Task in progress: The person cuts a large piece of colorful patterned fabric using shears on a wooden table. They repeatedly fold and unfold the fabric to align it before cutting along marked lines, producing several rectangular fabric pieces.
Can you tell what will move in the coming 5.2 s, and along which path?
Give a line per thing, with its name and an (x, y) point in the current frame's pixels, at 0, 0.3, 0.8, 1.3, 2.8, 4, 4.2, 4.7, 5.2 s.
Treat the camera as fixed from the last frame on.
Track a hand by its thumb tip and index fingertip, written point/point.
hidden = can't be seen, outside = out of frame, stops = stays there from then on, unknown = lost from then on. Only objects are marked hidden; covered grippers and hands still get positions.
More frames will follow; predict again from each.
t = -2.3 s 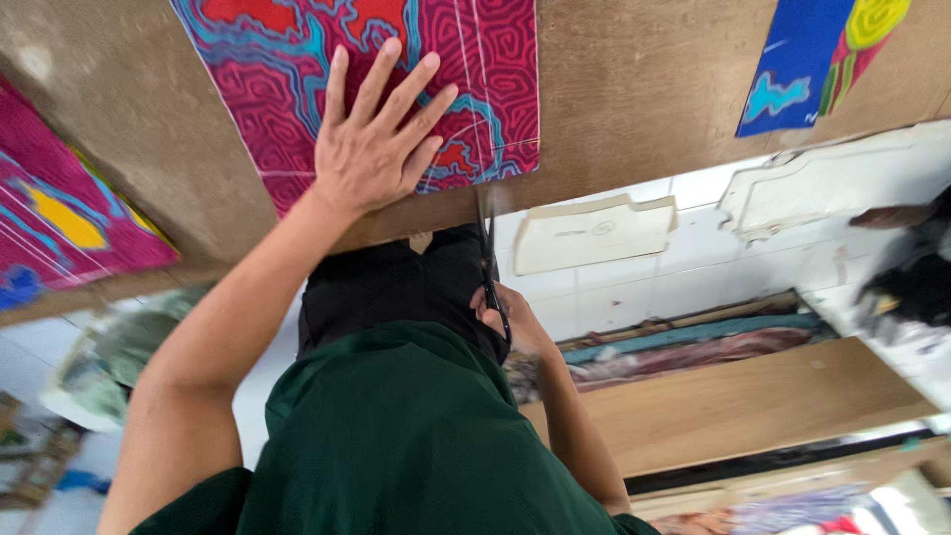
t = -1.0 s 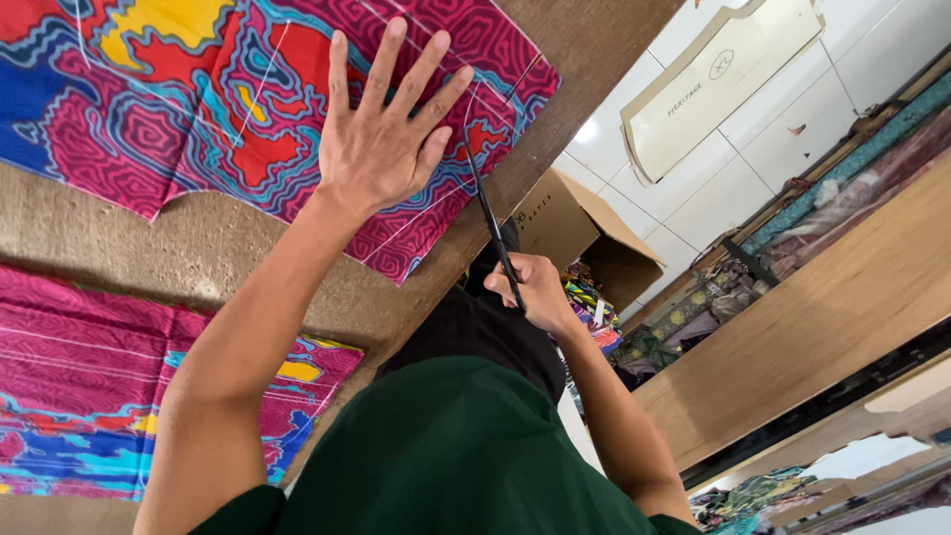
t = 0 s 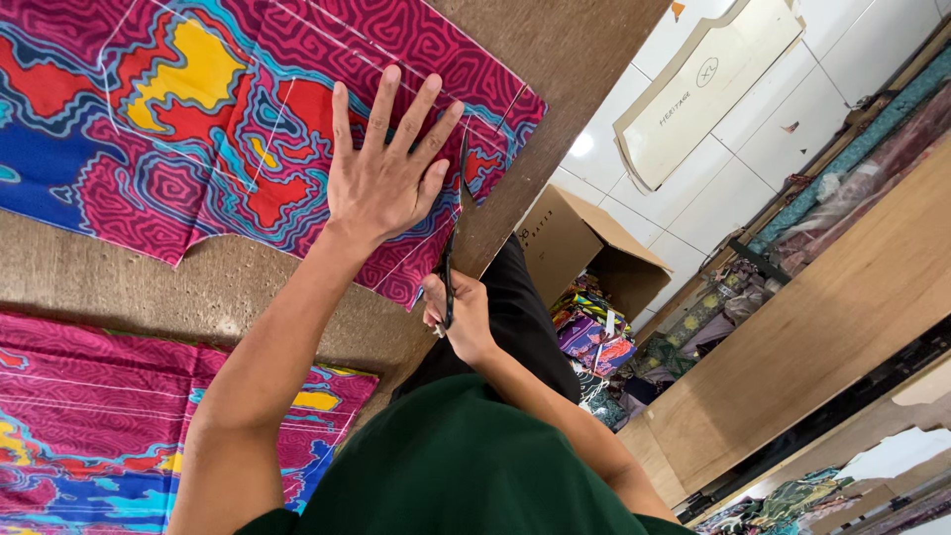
black-handled shears: (452, 253) (443, 218) (441, 216) (521, 267) (460, 125) (385, 135) (373, 143) (333, 179) (316, 195)
narrow magenta fabric scrap: hidden hidden hidden hidden (347, 209) (332, 199) (327, 195) (337, 191) (338, 187)
left hand: (445, 158)/(461, 103) (444, 158)/(457, 99) (445, 158)/(458, 101) (485, 184)/(500, 119) (394, 177)/(417, 153) (367, 158)/(384, 151) (367, 157)/(383, 150) (375, 153)/(387, 144) (379, 147)/(391, 138)
right hand: (428, 277)/(431, 300) (419, 257)/(418, 282) (413, 259)/(409, 282) (490, 316)/(485, 319) (524, 109)/(546, 90) (434, 126)/(464, 89) (420, 135)/(452, 99) (378, 164)/(407, 131) (363, 182)/(388, 154)

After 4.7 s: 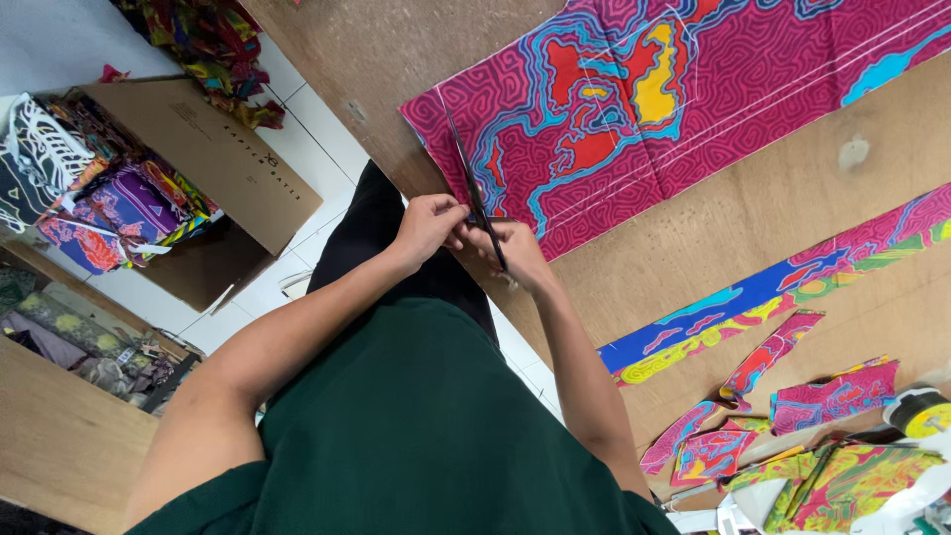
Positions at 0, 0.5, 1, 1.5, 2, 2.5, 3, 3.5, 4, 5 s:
black-handled shears: (477, 201) (469, 181) (631, 261) (626, 238) (609, 202) stops
patterned fabric shirt panel: (646, 111) (646, 111) (646, 111) (646, 111) (742, 34) (686, 79) (689, 127) (729, 126) (727, 184) (678, 207)
narrow magenta fabric scrap: (435, 152) (437, 151) (281, 145) hidden hidden hidden hidden hidden hidden hidden
left hand: (465, 207)/(468, 217) (467, 209)/(470, 219) (262, 154)/(256, 148) (406, 171)/(423, 157) (395, 115)/(413, 111) (440, 92)/(440, 79) (468, 23)/(493, 8) (383, 136)/(417, 120) (376, 98)/(392, 90) outside
right hand: (472, 229)/(486, 253) (461, 212)/(473, 234) (597, 270)/(594, 280) (585, 248)/(604, 261) (483, 201)/(492, 186) (512, 191)/(505, 190) (528, 182)/(538, 179) (441, 202)/(464, 185) (473, 231)/(480, 205) (567, 181)/(576, 176)

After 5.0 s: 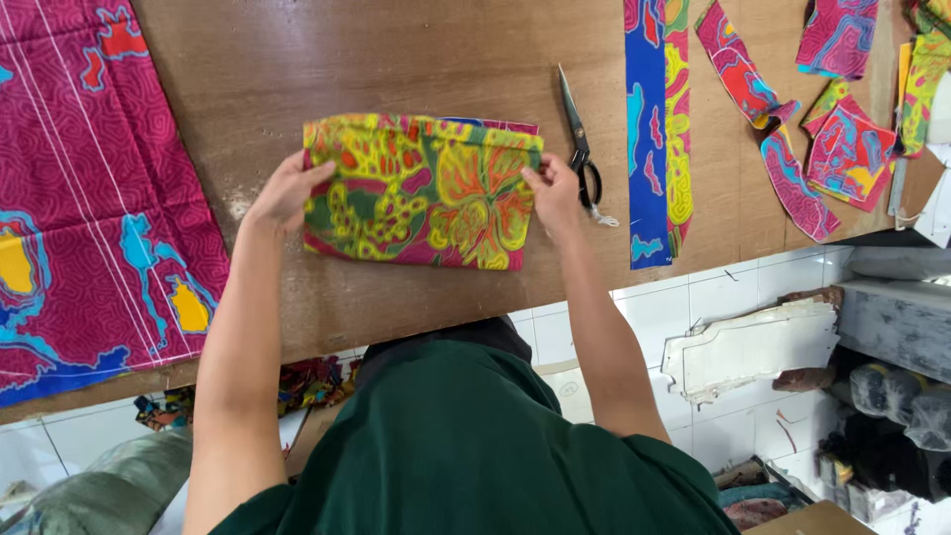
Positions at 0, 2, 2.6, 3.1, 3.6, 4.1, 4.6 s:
black-handled shears: (578, 144) (578, 144) (578, 144) (580, 132) (501, 223) stops
patterned fabric shirt panel: (422, 193) outside (405, 191) stops
large magenta and blue fabric sheet: (92, 208) (92, 208) (92, 208) (138, 182) (70, 213) (244, 219) (250, 228)
left hand: (332, 166)/(345, 155) (410, 364)/(407, 353) (396, 323)/(411, 318) (281, 292)/(255, 282) (283, 309)/(276, 305) (140, 165)/(84, 121) (213, 148)/(199, 125)
right hand: (522, 173)/(526, 161) outside (527, 179)/(535, 150) (571, 177)/(583, 151) (315, 274)/(319, 273) (452, 316)/(459, 313) (475, 331)/(482, 312)

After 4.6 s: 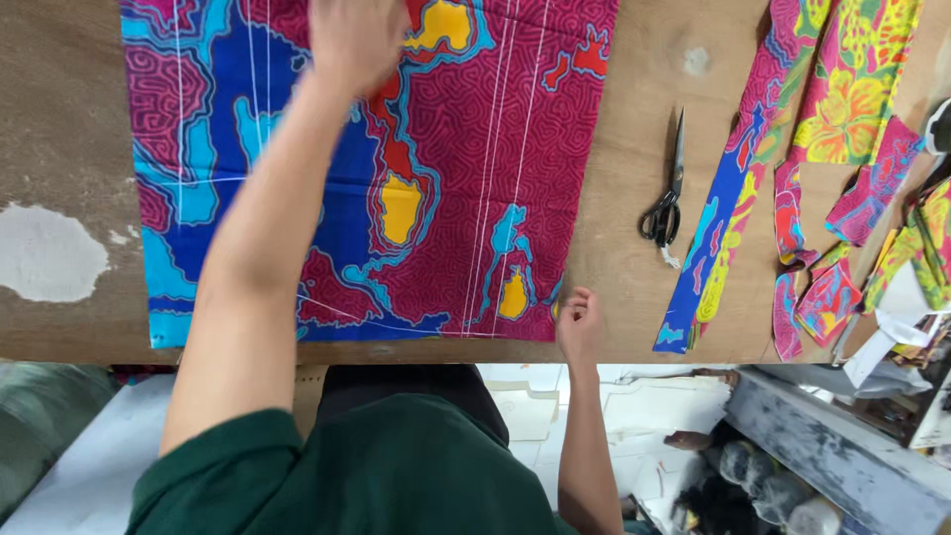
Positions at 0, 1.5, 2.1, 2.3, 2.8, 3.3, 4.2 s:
large magenta and blue fabric sheet: (379, 156) (489, 237) (451, 206) (446, 227) (453, 242) (444, 213) (456, 182)
left hand: (414, 62)/(408, 36) (394, 294)/(393, 291) (264, 242)/(252, 252) (257, 230)/(249, 242) (287, 261)/(274, 250) (306, 277)/(319, 265) (249, 235)/(262, 222)
right hand: (568, 308)/(576, 292) (544, 310)/(549, 293) (543, 299)/(551, 283) (538, 309)/(553, 289) (556, 290)/(553, 284) (556, 280)/(550, 274) (600, 249)/(594, 246)

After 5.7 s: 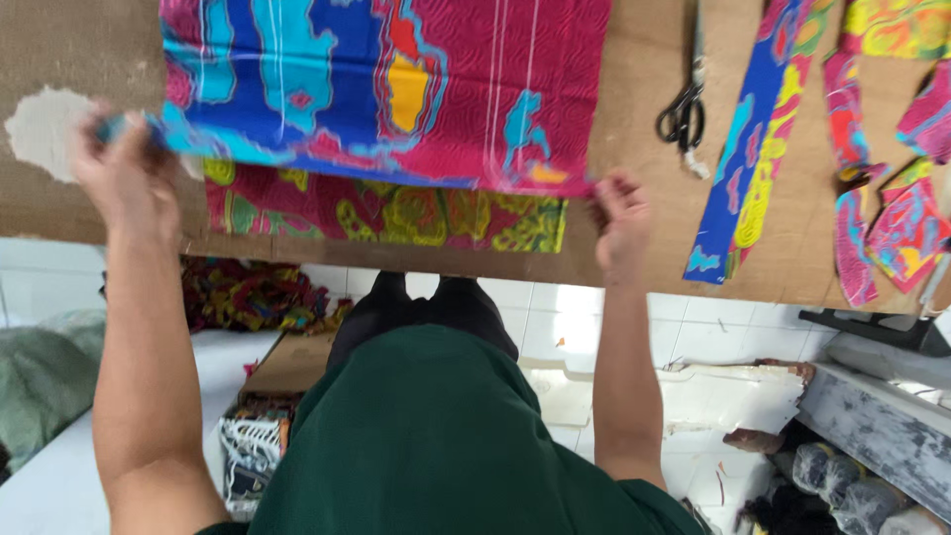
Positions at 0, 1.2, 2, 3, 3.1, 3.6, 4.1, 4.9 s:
large magenta and blue fabric sheet: (383, 89) (383, 132) (397, 101) outside outside outside outside outside
left hand: (137, 137)/(106, 124) (187, 177)/(186, 174) (219, 144)/(201, 118) (344, 122)/(340, 93) (334, 68)/(324, 40) outside outside outside
right hand: (604, 190)/(614, 181) (565, 213)/(570, 219) (554, 195)/(582, 183) (475, 144)/(487, 123) (480, 97)/(492, 73) outside outside outside

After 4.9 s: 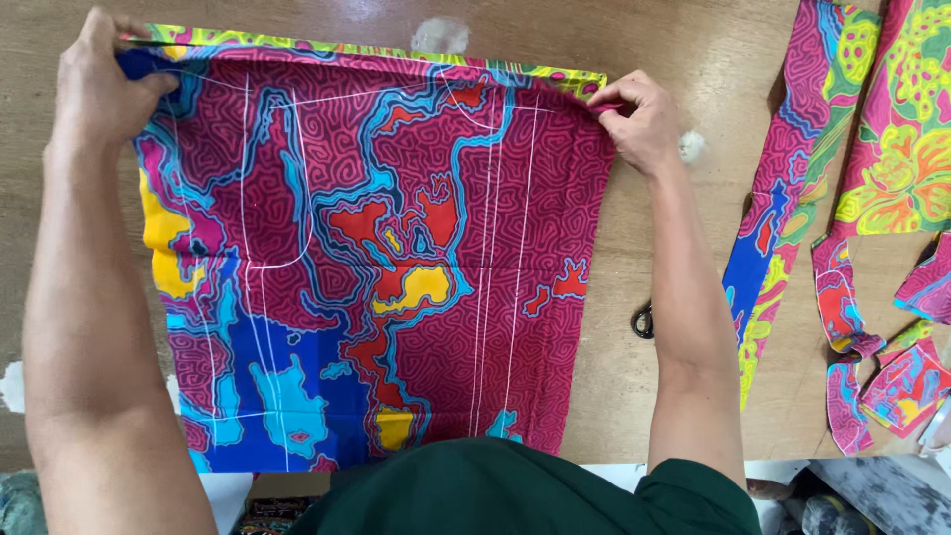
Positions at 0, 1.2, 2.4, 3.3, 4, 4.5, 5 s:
large magenta and blue fabric sheet: (379, 253) (404, 260) (365, 233) (345, 223) (354, 250) (363, 258) (363, 258)
left hand: (162, 85)/(133, 54) (479, 428)/(505, 397) (377, 69)/(373, 52) (374, 27)/(384, 11) (362, 44)/(354, 8) (319, 142)/(302, 82) (363, 222)/(333, 173)
right hand: (602, 112)/(597, 104) (519, 328)/(532, 293) (580, 78)/(591, 45) (566, 98)/(569, 84) (579, 70)/(594, 57) (472, 205)/(474, 151) (473, 222)/(500, 169)

